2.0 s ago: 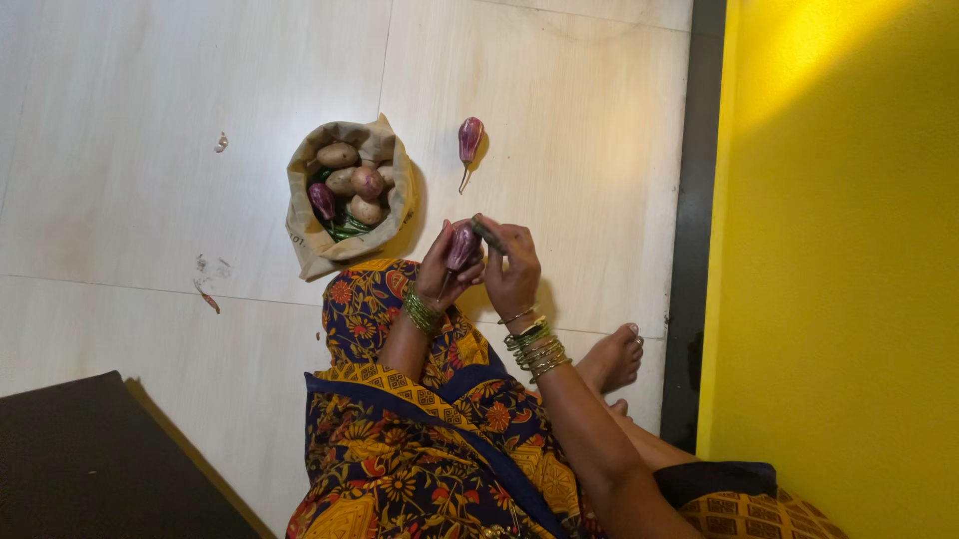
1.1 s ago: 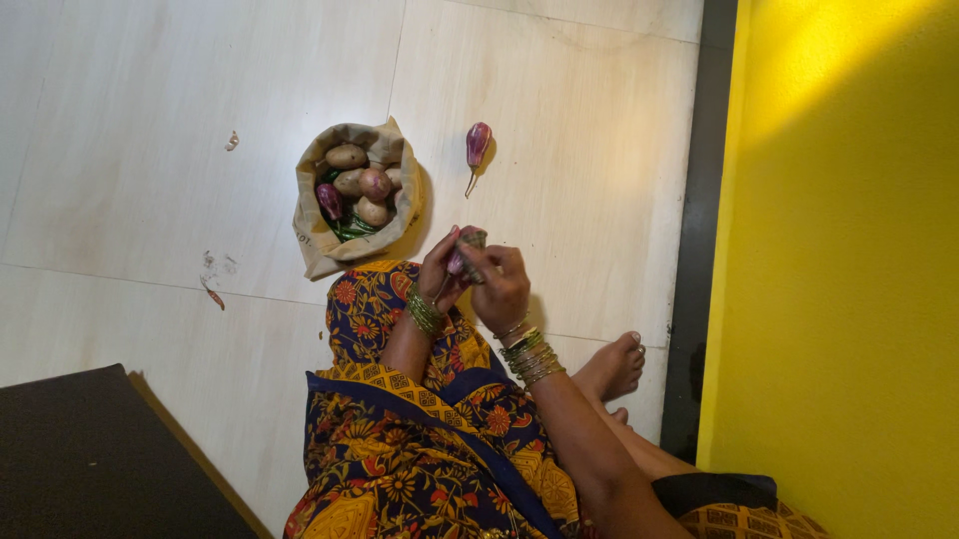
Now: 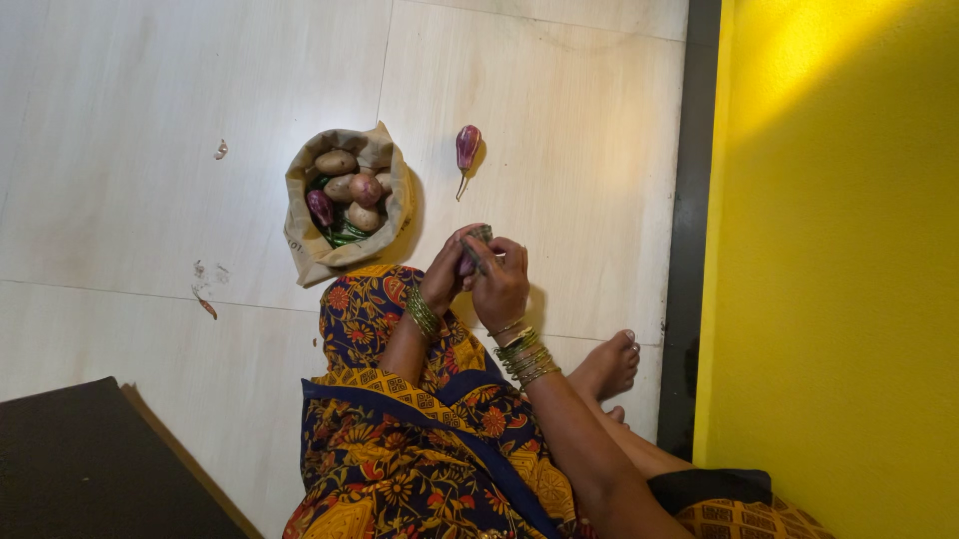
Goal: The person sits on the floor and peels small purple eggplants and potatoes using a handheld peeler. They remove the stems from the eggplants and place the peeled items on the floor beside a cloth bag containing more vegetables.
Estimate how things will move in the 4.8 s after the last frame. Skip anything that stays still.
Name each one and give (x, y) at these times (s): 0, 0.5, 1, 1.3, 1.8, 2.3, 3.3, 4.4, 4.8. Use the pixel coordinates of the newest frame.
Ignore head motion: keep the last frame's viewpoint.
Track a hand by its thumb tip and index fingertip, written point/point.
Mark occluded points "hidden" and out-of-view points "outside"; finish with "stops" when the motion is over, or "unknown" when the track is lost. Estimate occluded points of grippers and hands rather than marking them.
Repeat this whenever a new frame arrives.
small purple eggplant: (468, 259) (468, 249) (471, 253) (454, 242) (453, 240) (488, 252) (493, 154) stops
folded green checked cloth: (479, 249) (477, 238) (478, 239) (479, 240) (474, 265) (505, 259) (527, 176) (525, 253) (513, 238)
red onion: (366, 189) (366, 189) (366, 189) (366, 189) (366, 189) (366, 189) (366, 189) (387, 188) (450, 241)
left hand: (459, 234)/(484, 228) (454, 233)/(476, 234) (450, 238)/(475, 239) (431, 228)/(463, 237) (429, 233)/(457, 235) (472, 243)/(482, 240) (487, 242)/(472, 228) (402, 189)/(374, 167) (448, 247)/(450, 228)
right hand: (476, 264)/(472, 235) (479, 259)/(477, 224) (493, 241)/(482, 220) (483, 256)/(485, 226) (469, 286)/(449, 266) (484, 264)/(496, 235) (532, 178)/(534, 167) (531, 251)/(528, 245) (510, 243)/(514, 227)

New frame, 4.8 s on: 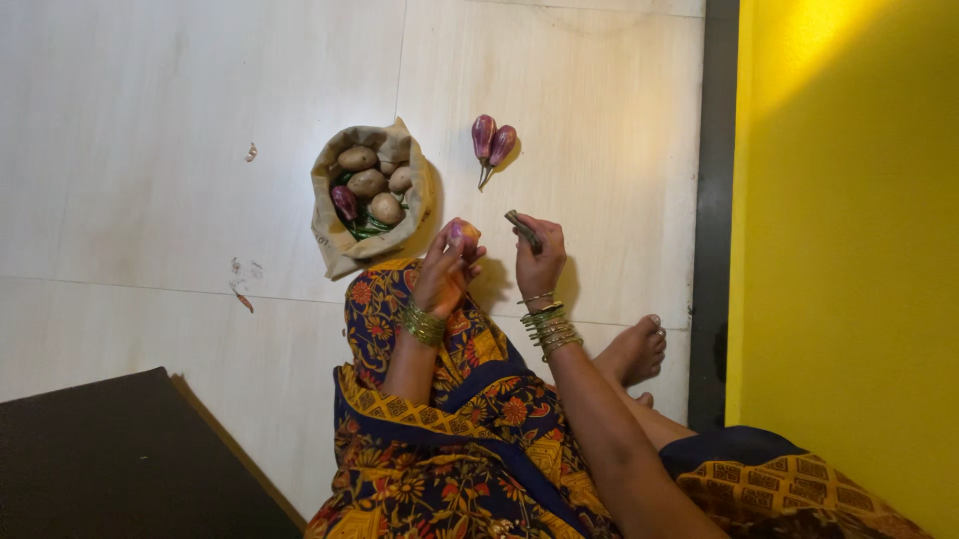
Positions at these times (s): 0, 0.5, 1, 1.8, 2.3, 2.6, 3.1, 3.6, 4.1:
folded green checked cloth: (523, 229) (470, 235) (465, 235) (466, 233) (469, 234) (489, 236) stops
red onion: (462, 237) (458, 244) (443, 241) (454, 239) (457, 241) (468, 238) (468, 238) (461, 239) (459, 237)
left hand: (459, 243)/(460, 224) (466, 263)/(452, 226) (459, 254)/(430, 230) (465, 250)/(454, 225) (459, 248)/(454, 220) stops
right hand: (520, 234)/(523, 218) (481, 242)/(467, 221) (474, 246)/(462, 220) (482, 256)/(463, 230) (486, 257)/(467, 229) (490, 246)/(479, 216) (492, 242)/(479, 218) (489, 243)/(473, 221) (478, 248)/(475, 222)

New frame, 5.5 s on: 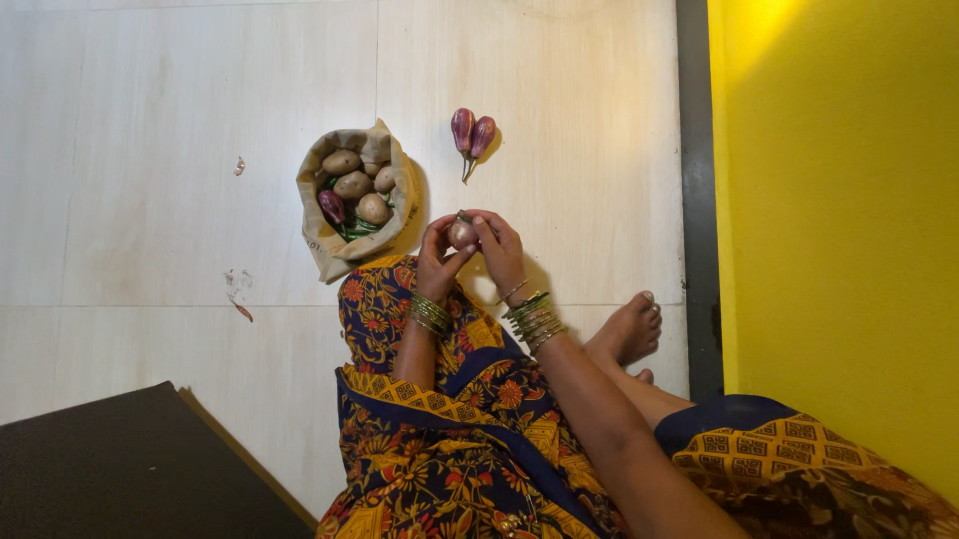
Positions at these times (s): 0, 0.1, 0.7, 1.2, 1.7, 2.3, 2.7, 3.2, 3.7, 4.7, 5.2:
folded green checked cloth: (466, 219) (474, 221) (476, 232) (476, 231) (469, 216) (487, 227) (486, 232) (493, 234) (493, 235) (446, 230) (445, 228)
red onion: (463, 234) (462, 228) (459, 234) (458, 228) (459, 230) (461, 230) (462, 237) (468, 241) (470, 244) (439, 239) (438, 240)
left hand: (471, 248)/(453, 218) (471, 246)/(452, 215) (473, 249)/(454, 215) (472, 246)/(446, 218) (473, 249)/(447, 218) (470, 251)/(451, 213) (473, 253)/(458, 216) (475, 259)/(466, 220) (476, 261)/(467, 222) (423, 226)/(434, 210) (419, 229)/(450, 235)
right hand: (478, 219)/(466, 213) (486, 218)/(470, 212) (467, 226)/(466, 216) (482, 220)/(471, 221) (478, 220)/(469, 215) (467, 238)/(468, 215) (470, 246)/(471, 220) (486, 241)/(479, 223) (486, 243)/(478, 225) (462, 248)/(447, 222) (459, 236)/(446, 221)

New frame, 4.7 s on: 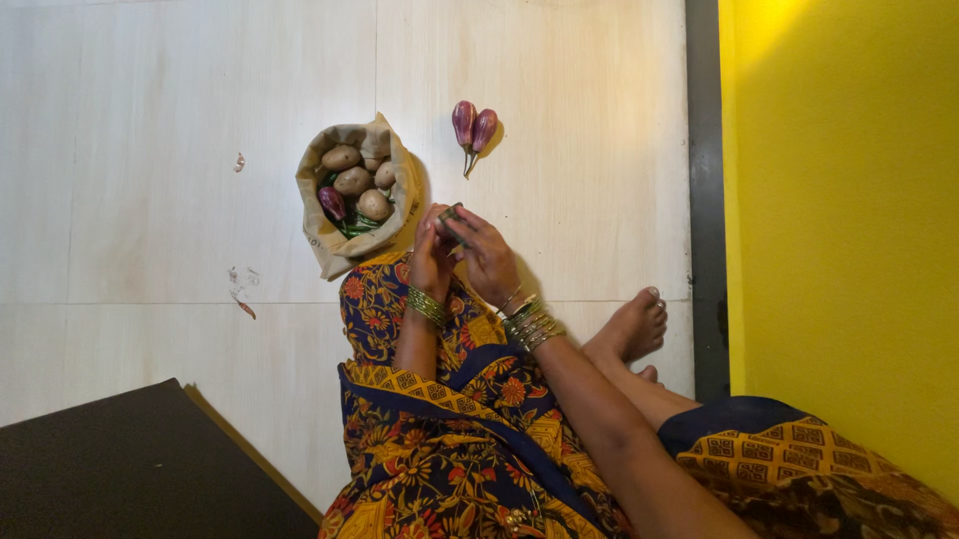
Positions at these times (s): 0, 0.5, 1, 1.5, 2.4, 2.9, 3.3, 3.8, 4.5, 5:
folded green checked cloth: (451, 225) (450, 223) hidden hidden (482, 235) (482, 231) (482, 231) (487, 226) (473, 218) (448, 227)
left hand: (427, 221)/(438, 205) (424, 224)/(454, 230) (441, 230)/(468, 227) (434, 225)/(466, 234) (441, 224)/(466, 221) (436, 224)/(452, 211) (446, 224)/(453, 215) (439, 224)/(461, 219) (422, 218)/(458, 230) (423, 223)/(446, 236)
right hand: (466, 243)/(452, 217) (464, 231)/(451, 216) (453, 238)/(445, 216) (475, 223)/(464, 201) (496, 209)/(467, 225) (480, 221)/(470, 208) (480, 221)/(470, 207) (494, 222)/(478, 207) (470, 221)/(469, 206) (469, 232)/(449, 215)

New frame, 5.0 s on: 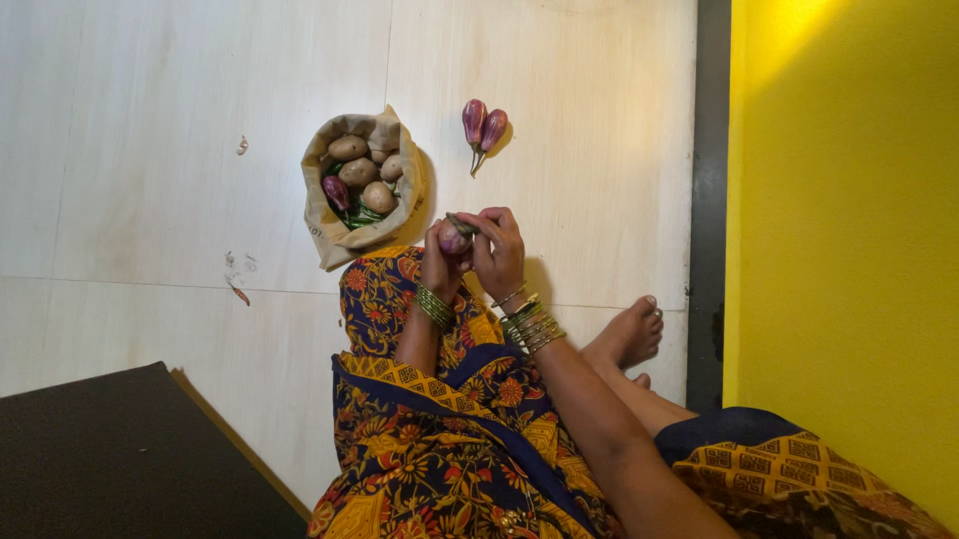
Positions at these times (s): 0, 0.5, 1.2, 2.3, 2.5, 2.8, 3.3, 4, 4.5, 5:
folded green checked cloth: (463, 225) (451, 229) (476, 225) (470, 219) (466, 231) (480, 276) (525, 320) (483, 267) (522, 233) (539, 223)
red onion: (454, 237) (454, 230) (455, 221) hidden hidden hidden hidden hidden hidden (524, 235)
left hand: (436, 219)/(459, 234) (431, 222)/(456, 225) (437, 222)/(450, 211) (451, 221)/(461, 206) (457, 233)/(461, 221) (463, 287)/(474, 261) (512, 327)/(506, 280) (477, 264)/(466, 247) (519, 231)/(511, 222) (509, 218)/(530, 216)
right hand: (483, 231)/(465, 213) (467, 247)/(449, 220) (485, 224)/(474, 208) (476, 232)/(470, 197) (475, 235)/(475, 193) (598, 201)/(614, 175) (508, 303)/(513, 286) (510, 336)/(504, 328) (581, 228)/(575, 209) (542, 243)/(542, 200)

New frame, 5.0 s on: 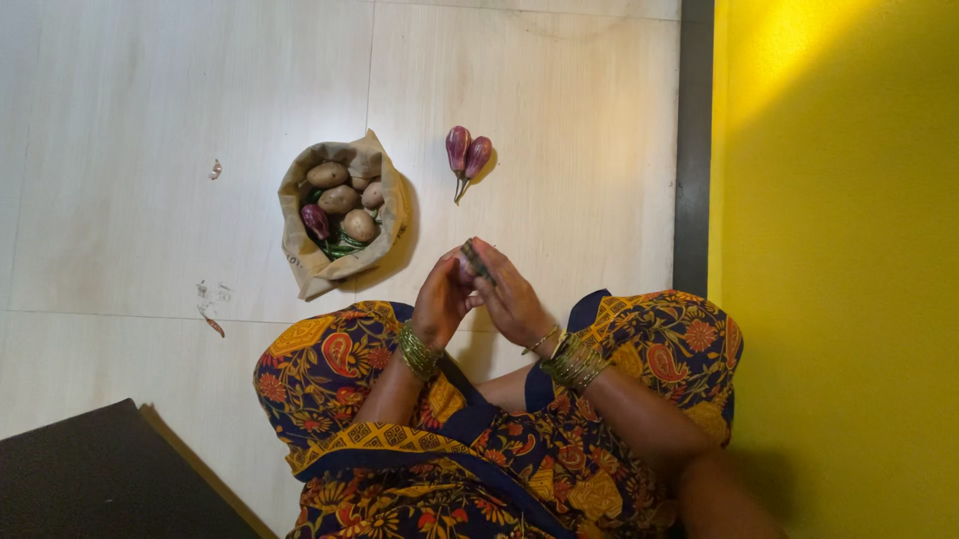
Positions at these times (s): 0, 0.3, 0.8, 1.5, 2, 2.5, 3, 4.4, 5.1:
folded green checked cloth: (475, 262) (501, 249) (468, 246) (466, 246) (516, 230) (495, 236) (456, 274) (484, 250) (490, 254)
red onion: (466, 269) (465, 251) (467, 261) (458, 257) (463, 252) (457, 256) (458, 247) (463, 255) (465, 257)
left hand: (450, 254)/(472, 250) (447, 254)/(463, 239) (452, 245)/(470, 232) (443, 242)/(466, 237) (475, 258)/(460, 238) (447, 255)/(456, 241) (443, 252)/(457, 237) (481, 267)/(452, 238) (481, 268)/(456, 237)
right hand: (479, 281)/(477, 240) (505, 260)/(499, 234) (496, 267)/(475, 239) (485, 270)/(463, 244) (521, 236)/(518, 218) (508, 248)/(496, 228) (484, 283)/(467, 277) (498, 270)/(482, 243) (498, 264)/(485, 242)

